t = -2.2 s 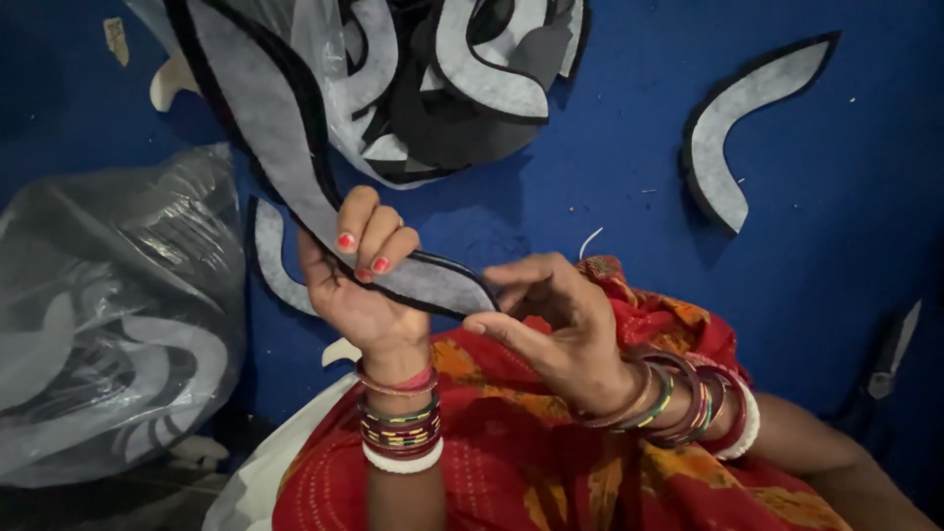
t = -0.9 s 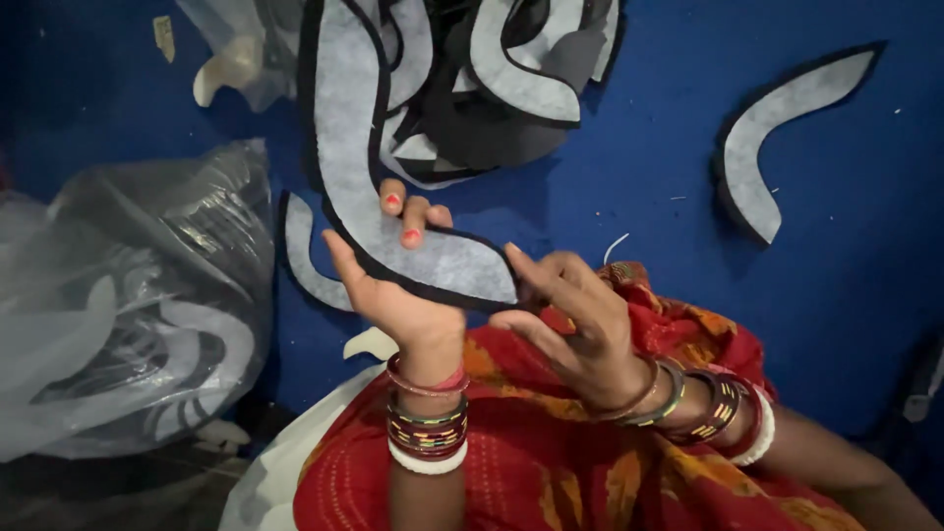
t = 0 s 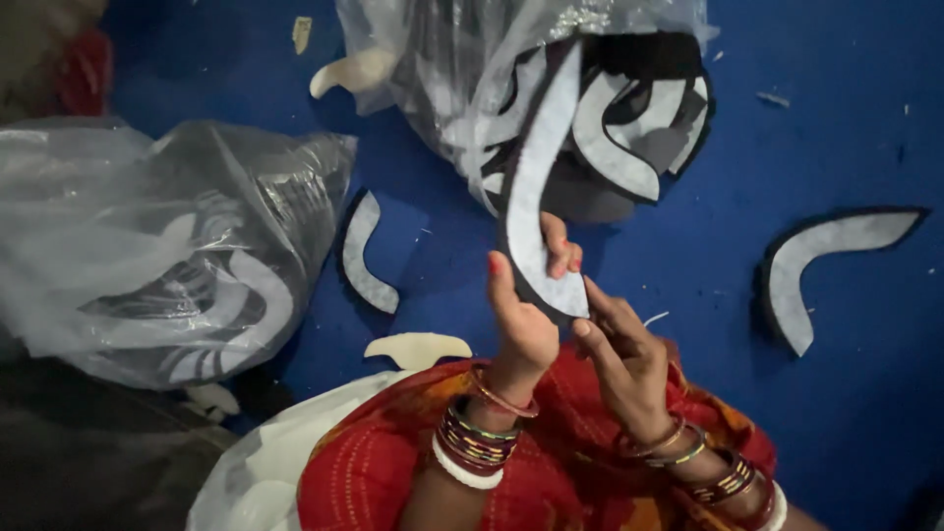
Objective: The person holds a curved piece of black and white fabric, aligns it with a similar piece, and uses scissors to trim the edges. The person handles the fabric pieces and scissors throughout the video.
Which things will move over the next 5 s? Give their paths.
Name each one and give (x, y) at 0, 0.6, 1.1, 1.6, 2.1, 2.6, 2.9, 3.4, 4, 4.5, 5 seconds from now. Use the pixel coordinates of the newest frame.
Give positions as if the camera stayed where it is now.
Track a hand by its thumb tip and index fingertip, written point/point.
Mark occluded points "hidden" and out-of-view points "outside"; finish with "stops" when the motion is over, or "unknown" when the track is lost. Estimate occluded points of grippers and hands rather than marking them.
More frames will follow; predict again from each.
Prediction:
stack of curved black and white fabric pieces: (527, 214) (553, 216) (486, 221) (504, 215) (725, 300) (755, 362) (770, 359) (636, 282) (643, 254) (619, 243) (753, 197)
left hand: (485, 251)/(550, 230) (515, 248)/(553, 181) (466, 218)/(501, 205) (475, 225)/(529, 229) (637, 348)/(681, 307) (706, 452)/(750, 388) (713, 453)/(761, 386) (607, 289)/(642, 249) (603, 262)/(629, 221) (598, 254)/(608, 217) (502, 211)/(549, 196)
right hand: (578, 326)/(584, 280) (583, 330)/(584, 290) (581, 332)/(616, 284) (632, 338)/(644, 289) (788, 305)/(785, 276) (846, 364)/(761, 234) (874, 369)/(772, 227) (691, 256)/(719, 215) (726, 248)/(802, 213) (598, 299)/(622, 264) (743, 259)/(755, 248)

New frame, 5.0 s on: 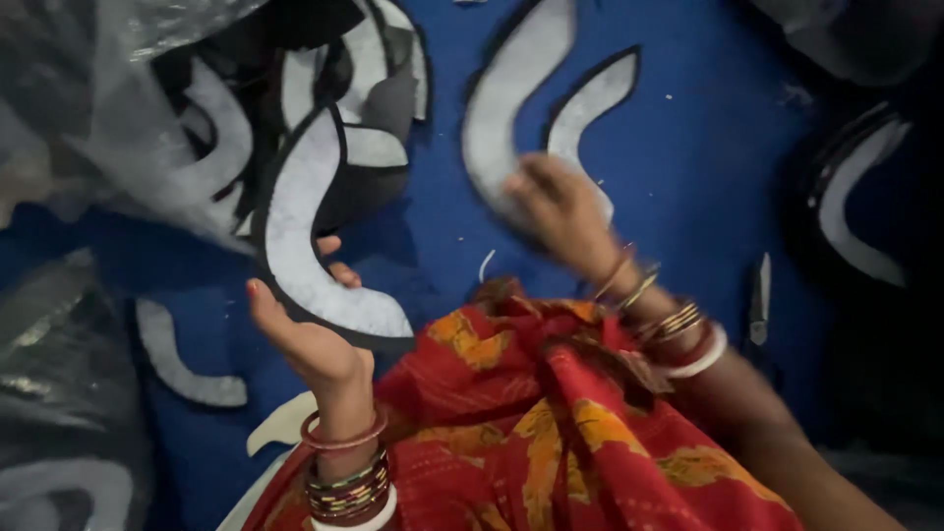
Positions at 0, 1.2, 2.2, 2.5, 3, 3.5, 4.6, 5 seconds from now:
stack of curved black and white fabric pieces: (491, 125) (549, 129) (530, 136) (500, 162) (401, 232) (391, 243) (407, 253) (398, 249)
curved black and white fabric piece: (295, 258) (331, 251) (353, 263) (422, 272) (426, 335) stops
curved black and white fabric piece: hidden (839, 119) (769, 228) stops
left hand: (246, 283)/(298, 233) (288, 259)/(342, 232) (369, 249)/(355, 222) (421, 257)/(427, 247) (357, 257)/(403, 204) (343, 262)/(413, 213) (367, 250)/(387, 197) (377, 280)/(403, 209)
right hand: (512, 185)/(520, 167) (775, 152)/(799, 164) (519, 194)/(555, 158) (504, 240)/(525, 187) (434, 329)/(429, 251) (417, 332)/(418, 243) (440, 303)/(426, 252) (439, 311)/(429, 257)

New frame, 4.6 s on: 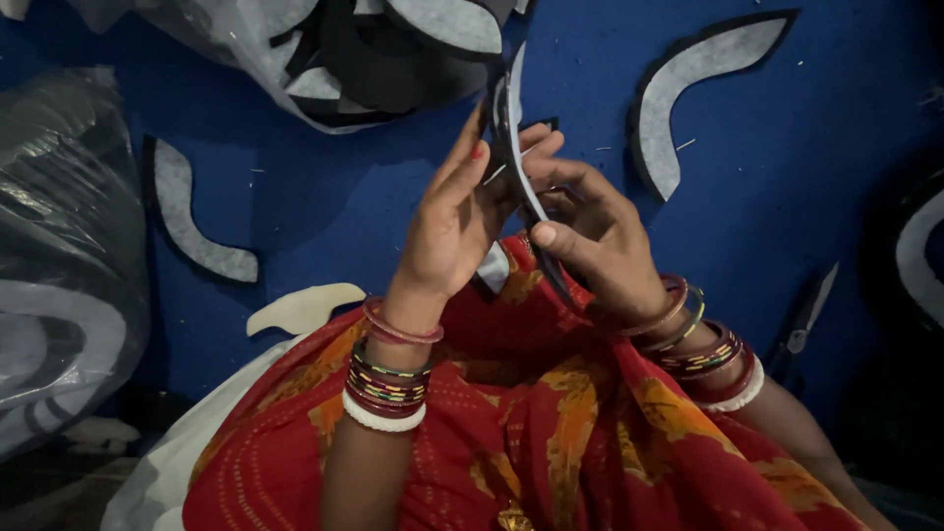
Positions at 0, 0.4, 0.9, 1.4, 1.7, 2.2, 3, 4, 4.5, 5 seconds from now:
stack of curved black and white fabric pieces: (513, 162) (506, 154) (518, 142) (530, 128) (529, 130) (532, 132) (452, 133) (368, 139) (374, 138) (396, 135)
left hand: (471, 145)/(500, 91) (473, 184)/(519, 110) (461, 151)/(510, 112) (483, 162)/(529, 108) (482, 162)/(527, 109) (498, 167)/(542, 132) (381, 142)/(464, 116) (328, 143)/(365, 168) (323, 145)/(379, 125) (339, 157)/(409, 118)
right hand: (535, 232)/(529, 169) (528, 240)/(533, 175) (523, 234)/(542, 190) (517, 218)/(540, 167) (516, 215)/(539, 164) (510, 226)/(537, 168) (490, 261)/(534, 168) (501, 295)/(517, 232) (507, 270)/(517, 207) (526, 252)/(540, 210)

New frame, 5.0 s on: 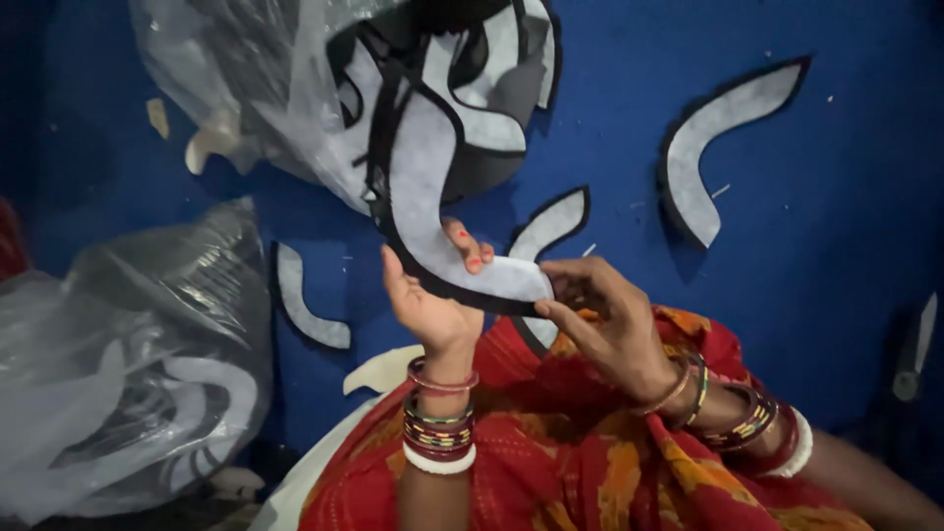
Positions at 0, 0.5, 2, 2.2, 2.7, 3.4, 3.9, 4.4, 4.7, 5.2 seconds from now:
stack of curved black and white fabric pieces: (419, 229) (477, 249) (526, 260) (530, 263) (534, 263) (509, 258) (473, 251) (450, 261) (432, 252) (429, 248)
left hand: (379, 250)/(428, 214) (427, 264)/(502, 250) (472, 272)/(552, 255) (476, 274)/(556, 252) (487, 274)/(572, 293) (461, 247)/(539, 256) (428, 247)/(490, 234) (414, 247)/(458, 232) (401, 247)/(432, 234) (386, 255)/(443, 229)
right hand: (542, 307)/(549, 270) (602, 225)/(604, 168) (626, 183)/(625, 169) (622, 179)/(621, 171) (615, 165)/(614, 158) (595, 162)/(588, 154) (541, 300)/(539, 280) (531, 319)/(531, 277) (527, 345)/(530, 273) (534, 326)/(537, 270)

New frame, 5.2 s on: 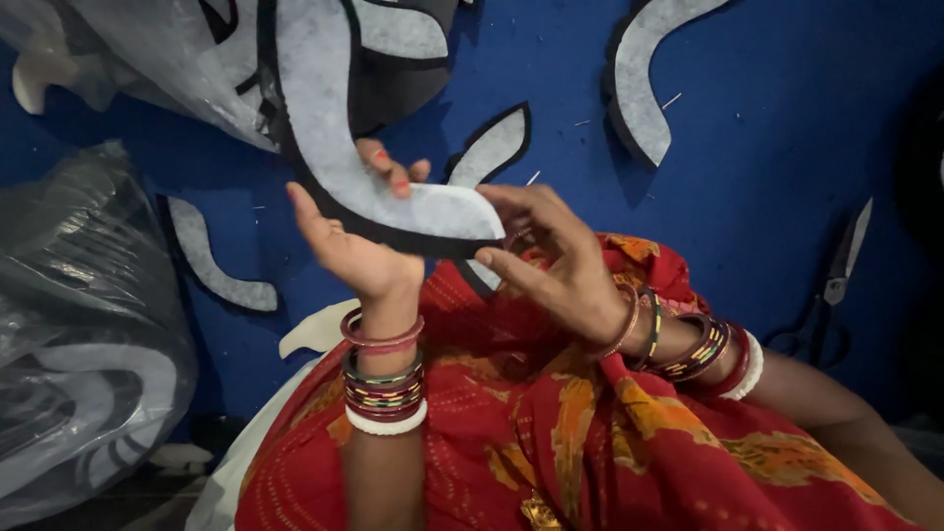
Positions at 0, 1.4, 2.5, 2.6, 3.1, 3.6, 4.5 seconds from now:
stack of curved black and white fabric pieces: (339, 177) (421, 182) (390, 203) (375, 201) (373, 217) (366, 228) (379, 246)
large scissors with black handles: (835, 291) (859, 281) (671, 70) (668, 71) (557, 268) (565, 272) (586, 280)
left hand: (284, 190)/(356, 150) (439, 161)/(387, 109) (403, 215)/(392, 143) (390, 219)/(374, 159) (393, 229)/(356, 188) (408, 241)/(378, 221) (414, 256)/(395, 243)
right hand: (481, 262)/(480, 194) (830, 355)/(862, 325) (623, 188)/(628, 145) (626, 181)/(625, 142) (556, 328)/(548, 289) (555, 332)/(561, 285) (585, 331)/(594, 284)

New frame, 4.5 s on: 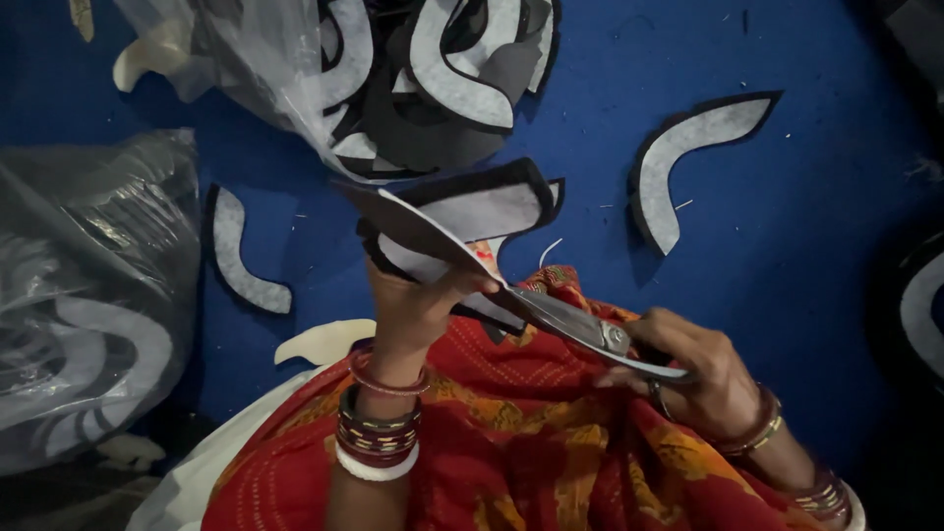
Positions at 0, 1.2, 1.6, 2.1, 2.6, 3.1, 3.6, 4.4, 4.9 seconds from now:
stack of curved black and white fabric pieces: (465, 258) (480, 274) (498, 287) (504, 292) (500, 291) (508, 307) (513, 314) (517, 293) (509, 286)
large scissors with black handles: (611, 338) (610, 353) (617, 356) (612, 359) (624, 362) (630, 378) (627, 385) (625, 377) (617, 367)
left hand: (493, 274)/(479, 259) (504, 286)/(485, 267) (537, 292)/(518, 277) (522, 300)/(508, 270) (505, 300)/(485, 268) (511, 309)/(487, 282) (505, 321)/(486, 285) (531, 304)/(505, 273) (516, 288)/(510, 269)
right hand: (609, 381)/(626, 340) (603, 403)/(617, 353) (607, 400)/(622, 341) (604, 405)/(616, 346) (618, 422)/(620, 354) (634, 443)/(638, 398) (633, 455)/(641, 421) (615, 430)/(635, 398) (602, 421)/(621, 382)

